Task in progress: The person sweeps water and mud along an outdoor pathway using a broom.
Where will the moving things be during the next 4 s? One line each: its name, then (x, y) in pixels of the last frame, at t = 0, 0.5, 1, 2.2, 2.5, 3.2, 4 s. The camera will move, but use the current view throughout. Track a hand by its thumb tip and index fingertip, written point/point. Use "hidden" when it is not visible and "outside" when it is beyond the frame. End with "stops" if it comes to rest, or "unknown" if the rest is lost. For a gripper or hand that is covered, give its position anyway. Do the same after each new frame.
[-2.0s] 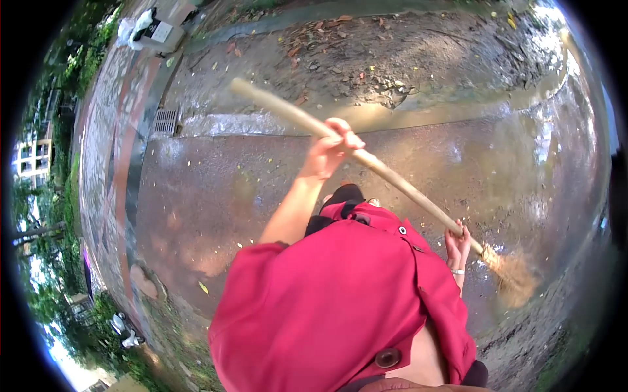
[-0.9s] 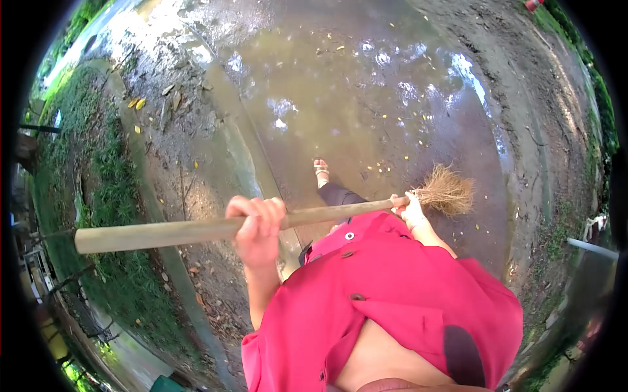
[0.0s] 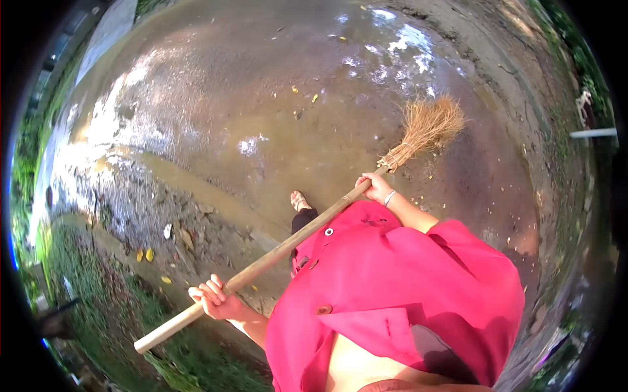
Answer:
straw broom with bamboo handle: (324, 218) (270, 120) (220, 57) (124, 39) (113, 44) (86, 56) (80, 58)
left hand: (203, 295)/(205, 297) (168, 90)/(167, 90) (138, 69)/(138, 70) (88, 68)/(88, 67) (81, 78)/(81, 77) (63, 79)/(63, 79) (62, 73)/(62, 74)
right hand: (365, 175)/(365, 176) (338, 150)/(337, 143) (288, 58)/(288, 56) (154, 23)/(156, 22) (137, 29)/(138, 28) (105, 43)/(105, 44) (97, 46)/(98, 47)

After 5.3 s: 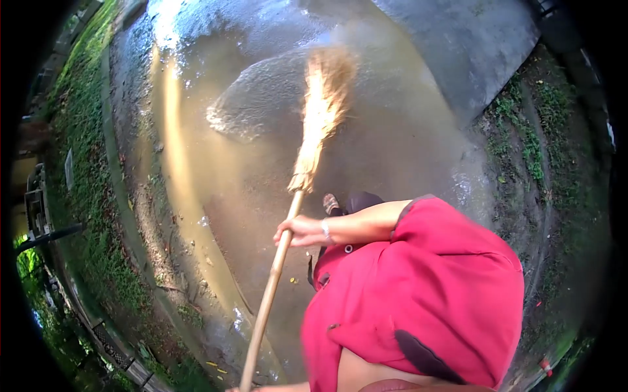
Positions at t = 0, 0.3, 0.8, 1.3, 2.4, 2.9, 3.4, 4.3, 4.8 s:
straw broom with bamboo handle: (291, 216) (350, 151) (312, 124) hidden (331, 69) (347, 61) (257, 103) (369, 134) (326, 132)
left hand: outside (255, 218)/(250, 217) (326, 297)/(328, 308) unknown
right hand: (279, 231)/(279, 231) (376, 125)/(377, 128) (301, 157)/(305, 156) unknown

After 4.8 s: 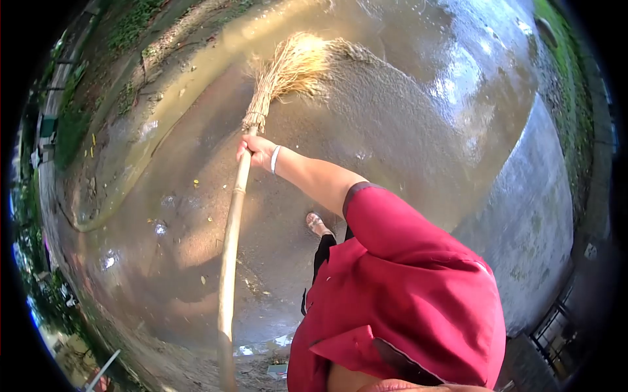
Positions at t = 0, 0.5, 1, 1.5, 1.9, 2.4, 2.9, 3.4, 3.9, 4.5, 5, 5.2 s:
straw broom with bamboo handle: (320, 213) (295, 165) (313, 67) outside (221, 40) (141, 95) (166, 99) outside (226, 42) (141, 110) (133, 68) (189, 41)

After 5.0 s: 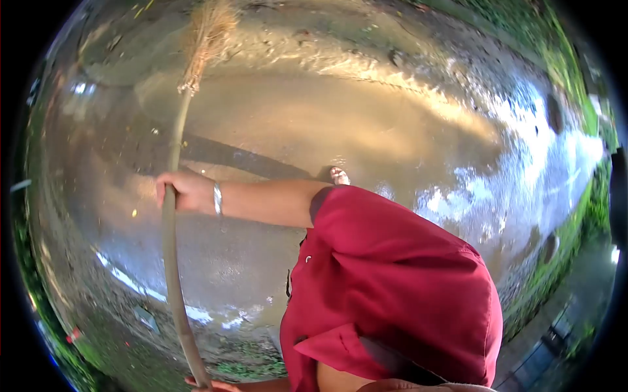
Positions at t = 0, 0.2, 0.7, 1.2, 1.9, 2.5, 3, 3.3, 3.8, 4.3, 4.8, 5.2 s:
straw broom with bamboo handle: (172, 171) (252, 149) (405, 125) (250, 178) (160, 217) (316, 144) (357, 140) (246, 175) (163, 189) (234, 148) (386, 137) (238, 179)
left hand: outside (180, 366)/(187, 364) (382, 139)/(377, 138) (190, 313)/(195, 312) (241, 362)/(235, 365) (193, 262)/(195, 255) (312, 179)/(307, 180) (183, 320)/(187, 320) (244, 345)/(235, 352) outside/(176, 387) (352, 156)/(348, 157) (183, 344)/(184, 341)
right hand: (156, 184)/(163, 185) (228, 157)/(235, 161) (434, 104)/(434, 108) (257, 147)/(262, 150) (146, 173)/(153, 173) (326, 121)/(330, 123) (380, 114)/(384, 116) (253, 149)/(257, 149) (150, 140)/(150, 142) (208, 158)/(214, 164) (414, 111)/(416, 114) (246, 149)/(248, 150)

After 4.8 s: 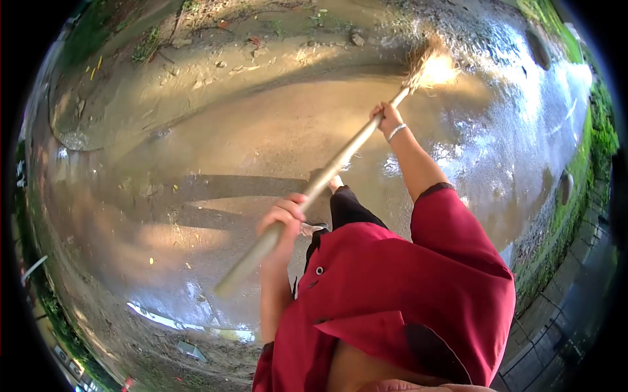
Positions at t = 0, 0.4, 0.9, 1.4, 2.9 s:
straw broom with bamboo handle: (343, 157) (206, 252) (152, 288) hidden (303, 236)
left hand: (288, 224)/(286, 224) outside outside unknown
right hand: (380, 102)/(382, 106) (213, 205)/(215, 206) (127, 229)/(135, 227) unknown

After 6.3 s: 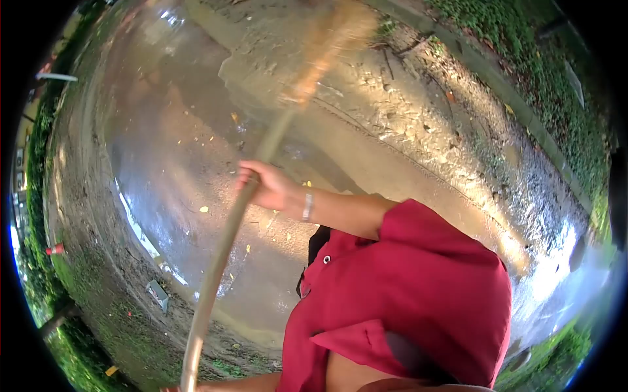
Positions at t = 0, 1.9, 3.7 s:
straw broom with bamboo handle: (245, 194) (105, 78) (100, 37)
left hand: outside (37, 153)/(40, 152) (52, 80)/(54, 81)
right hand: (242, 164)/(250, 170) (118, 68)/(120, 71) (110, 33)/(110, 34)

